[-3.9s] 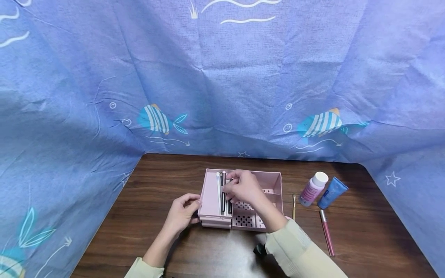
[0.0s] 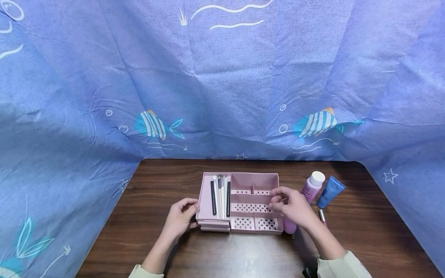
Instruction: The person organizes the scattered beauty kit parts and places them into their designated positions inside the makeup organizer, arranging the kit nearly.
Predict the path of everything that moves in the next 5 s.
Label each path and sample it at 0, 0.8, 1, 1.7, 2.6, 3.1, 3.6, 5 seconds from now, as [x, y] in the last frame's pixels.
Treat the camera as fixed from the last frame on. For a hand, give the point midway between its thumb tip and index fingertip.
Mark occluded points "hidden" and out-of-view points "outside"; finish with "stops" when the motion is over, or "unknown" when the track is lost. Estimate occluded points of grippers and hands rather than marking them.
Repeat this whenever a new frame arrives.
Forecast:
thin gold makeup brush: [289, 212] [289, 212] [294, 216] [293, 217] [294, 215] [293, 210] [283, 202] [226, 194]
right hand: [271, 201] [291, 209] [293, 211] [296, 214] [299, 212] [298, 205] [288, 196] [226, 190]

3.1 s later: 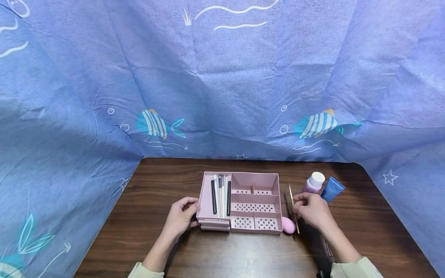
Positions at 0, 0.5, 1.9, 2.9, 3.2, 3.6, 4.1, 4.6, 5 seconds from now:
thin gold makeup brush: [294, 209] [285, 201] [227, 193] [211, 195] stops
right hand: [298, 205] [288, 196] [227, 189] [211, 191] [211, 191] [211, 190] [214, 191] [220, 193] [224, 197]

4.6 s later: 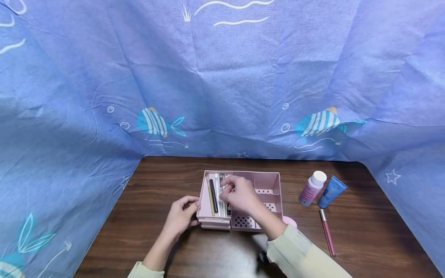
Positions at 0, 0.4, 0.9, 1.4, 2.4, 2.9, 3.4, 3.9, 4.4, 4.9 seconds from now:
right hand: [221, 192] [224, 196] [240, 199] [262, 202] [298, 209] [316, 217] [324, 223] [325, 224] [325, 225] [321, 225]

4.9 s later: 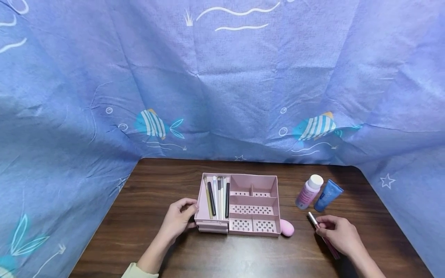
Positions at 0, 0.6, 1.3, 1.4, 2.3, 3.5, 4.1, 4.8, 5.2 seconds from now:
pink makeup brush with silver ferrule: [324, 236] [313, 226] [296, 211] [295, 211] [269, 206] [251, 208] [251, 209] [251, 209] [254, 207]
right hand: [318, 228] [307, 220] [292, 210] [290, 209] [267, 205] [252, 210] [251, 210] [251, 208] [255, 208]

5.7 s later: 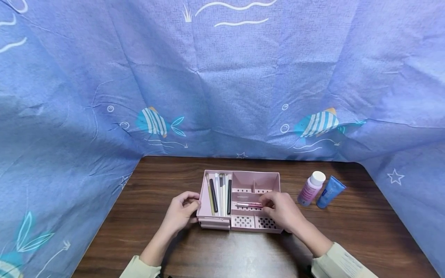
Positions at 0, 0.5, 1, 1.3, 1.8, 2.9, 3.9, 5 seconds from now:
pink makeup sponge: [289, 227] [289, 227] [289, 227] [289, 227] [289, 227] [289, 223] [290, 218] [264, 217]
right hand: [262, 208] [269, 210] [277, 213] [283, 214] [287, 218] [287, 226] [291, 218] [265, 217]

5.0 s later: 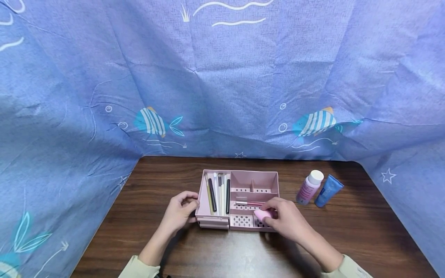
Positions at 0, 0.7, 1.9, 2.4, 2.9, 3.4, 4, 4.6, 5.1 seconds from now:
pink makeup sponge: [263, 216] [249, 218] [242, 221] stops
right hand: [263, 216] [250, 219] [245, 222] [247, 222] [256, 219] [267, 217] [284, 216] [310, 219] [324, 217]

